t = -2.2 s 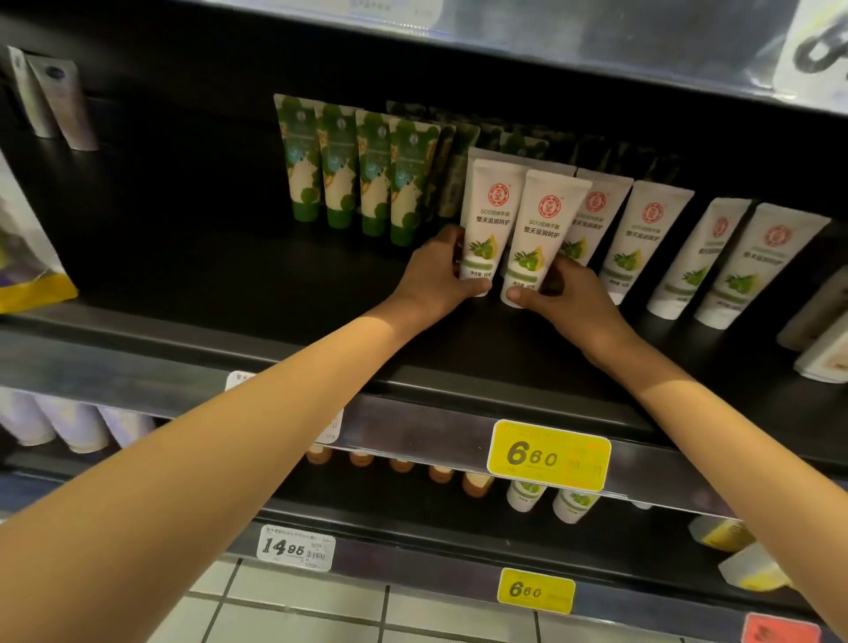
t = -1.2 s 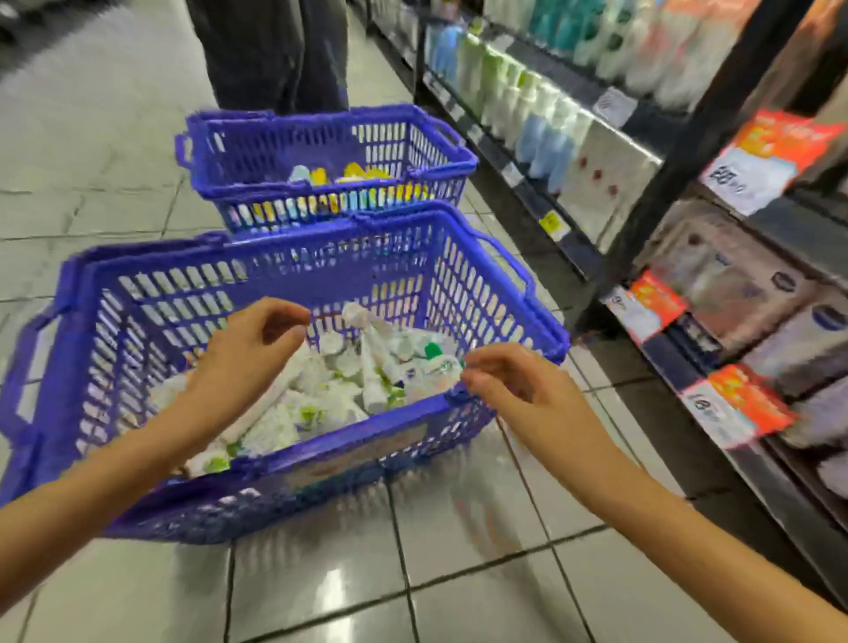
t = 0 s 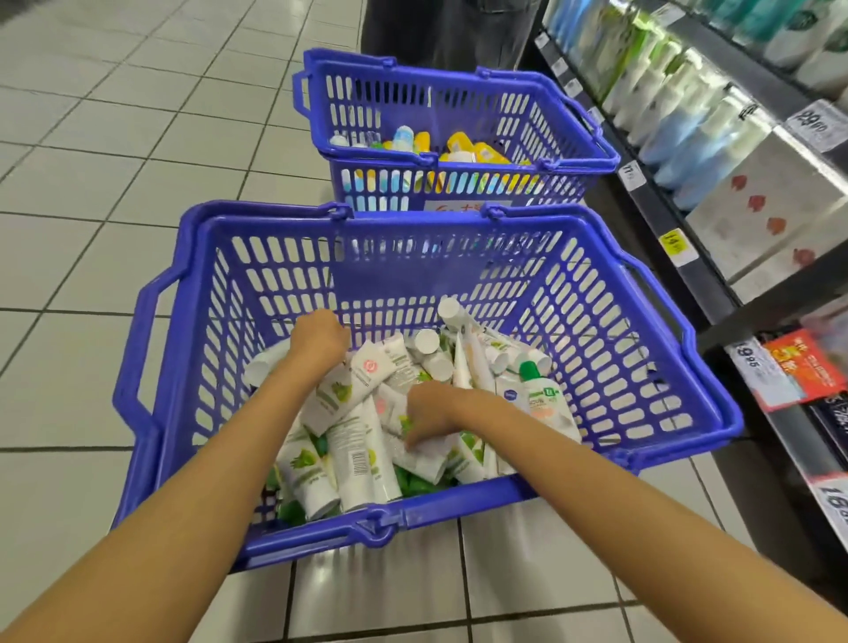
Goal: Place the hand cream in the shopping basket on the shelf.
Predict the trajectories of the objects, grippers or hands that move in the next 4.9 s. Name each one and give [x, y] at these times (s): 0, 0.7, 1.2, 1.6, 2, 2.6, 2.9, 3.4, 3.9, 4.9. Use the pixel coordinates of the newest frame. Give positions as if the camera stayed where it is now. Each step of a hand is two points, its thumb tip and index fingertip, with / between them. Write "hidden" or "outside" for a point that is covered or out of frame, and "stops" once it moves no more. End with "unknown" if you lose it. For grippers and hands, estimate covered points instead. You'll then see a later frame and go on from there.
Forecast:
white hand cream tube: [343, 387] [787, 362] hidden hidden hidden hidden hidden hidden hidden hidden
white hand cream tube: [401, 419] outside hidden hidden hidden hidden hidden hidden hidden hidden
left hand: [342, 326]/[332, 341] [788, 366]/[802, 360] unknown
right hand: [403, 443]/[423, 431] outside unknown

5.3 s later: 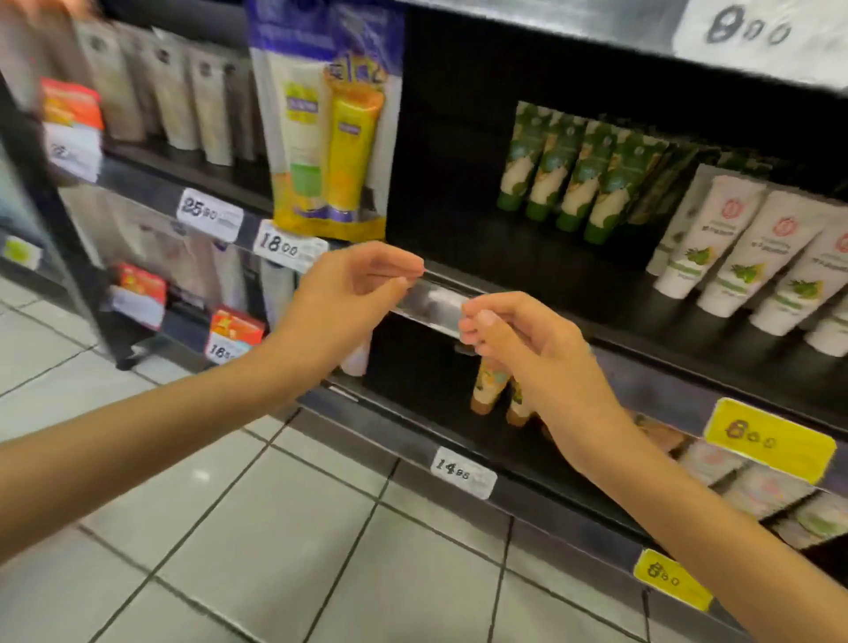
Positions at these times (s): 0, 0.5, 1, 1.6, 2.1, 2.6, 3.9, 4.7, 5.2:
white hand cream tube: hidden hidden outside outside outside outside [284, 305] outside outside
white hand cream tube: hidden hidden outside outside outside outside [72, 337] [799, 303] [836, 319]
left hand: [407, 277]/[429, 262] outside outside outside outside outside [120, 322]/[202, 312] [786, 329]/[788, 297] [809, 352]/[804, 311]
right hand: [477, 310]/[457, 305] outside outside outside outside outside [281, 333]/[281, 315] outside outside

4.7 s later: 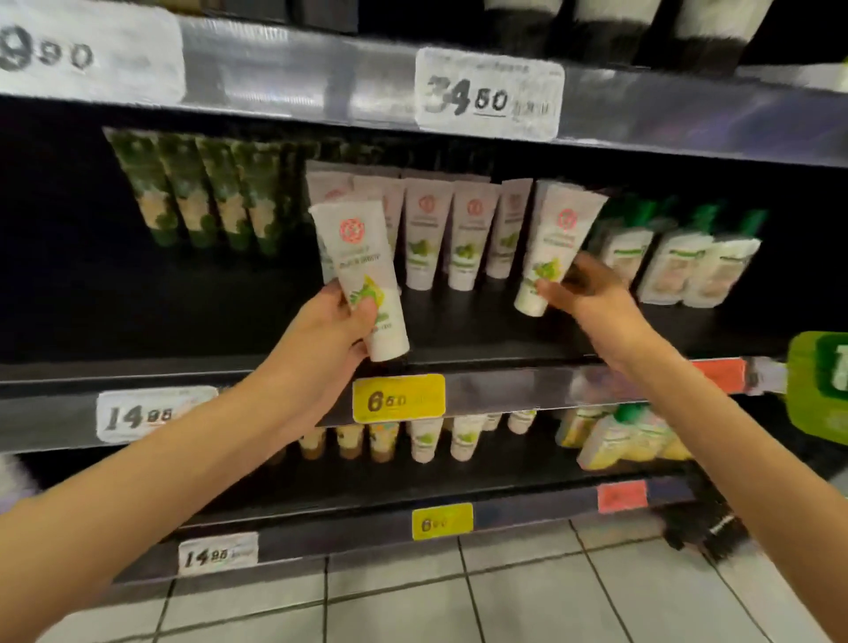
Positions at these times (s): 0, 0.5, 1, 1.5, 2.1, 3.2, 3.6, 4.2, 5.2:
white hand cream tube: [556, 248] [512, 237] stops
white hand cream tube: [363, 278] [397, 280] [519, 255] [552, 237] stops
left hand: [377, 300]/[383, 268] [409, 309]/[405, 272] [513, 287]/[506, 263] [446, 297]/[451, 282] [416, 322]/[430, 304] unknown
right hand: [535, 286]/[538, 260] [500, 265]/[507, 246] [509, 312]/[515, 283] [536, 275]/[552, 265] [492, 301]/[493, 289] unknown

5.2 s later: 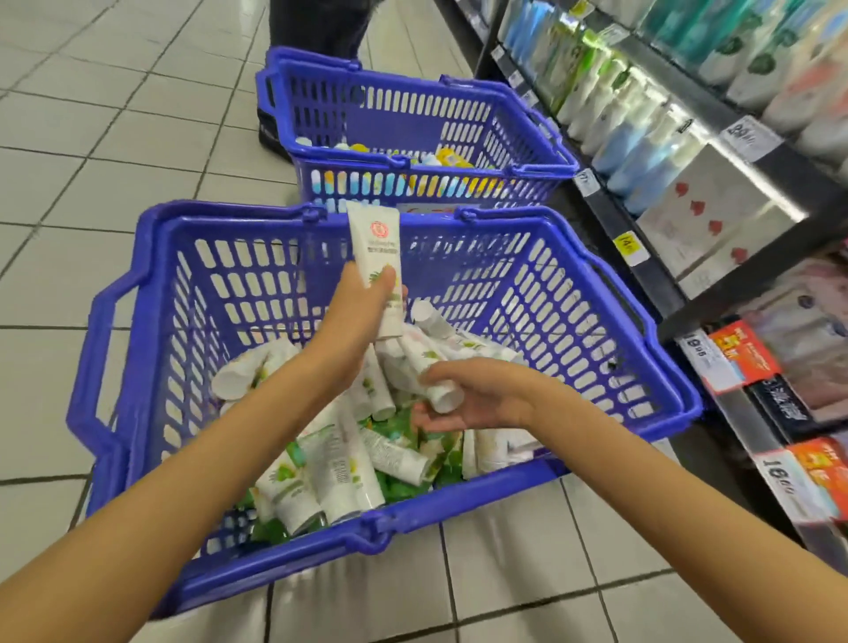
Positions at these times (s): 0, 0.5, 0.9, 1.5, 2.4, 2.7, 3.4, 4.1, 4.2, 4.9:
white hand cream tube: [380, 268] outside hidden hidden hidden hidden hidden hidden hidden hidden
white hand cream tube: [427, 365] outside hidden hidden hidden hidden hidden hidden hidden hidden
left hand: [392, 266]/[388, 261] outside unknown
right hand: [413, 384]/[416, 380] outside unknown

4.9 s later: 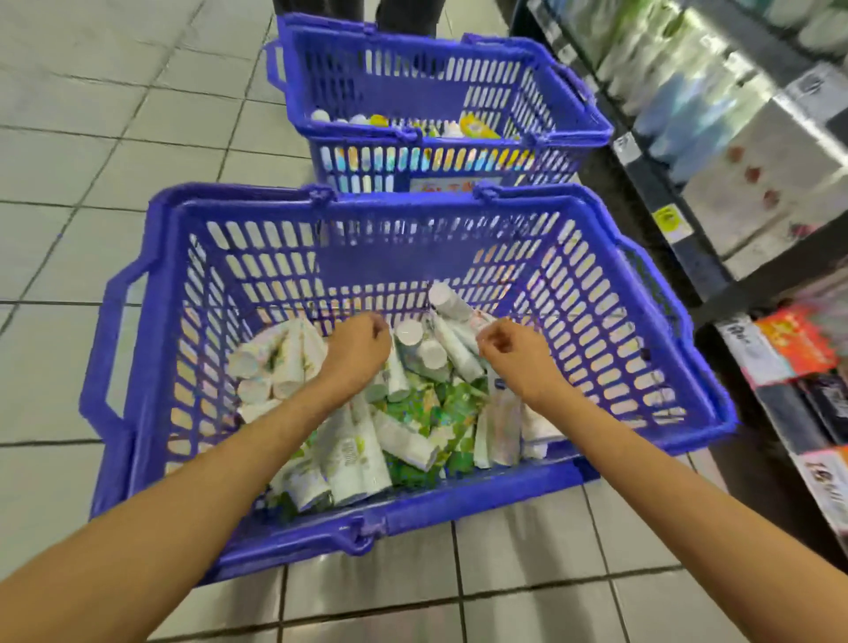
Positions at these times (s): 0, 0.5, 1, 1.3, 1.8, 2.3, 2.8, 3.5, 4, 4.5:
white hand cream tube: [428, 349] [450, 362] [426, 352] [403, 342] [378, 330] [595, 305] outside hidden hidden hidden
white hand cream tube: hidden hidden [453, 360] [441, 347] [416, 366] [673, 365] hidden hidden hidden hidden
left hand: [381, 324]/[381, 333] [456, 317]/[423, 342] [426, 372]/[428, 368] [409, 361]/[412, 361] [371, 346]/[363, 347] [598, 344]/[631, 322] outside unknown
right hand: [486, 338]/[484, 345] [488, 373]/[480, 370] [478, 371]/[473, 364] [439, 353]/[449, 361] [404, 363]/[414, 363] [663, 385]/[642, 368] unknown

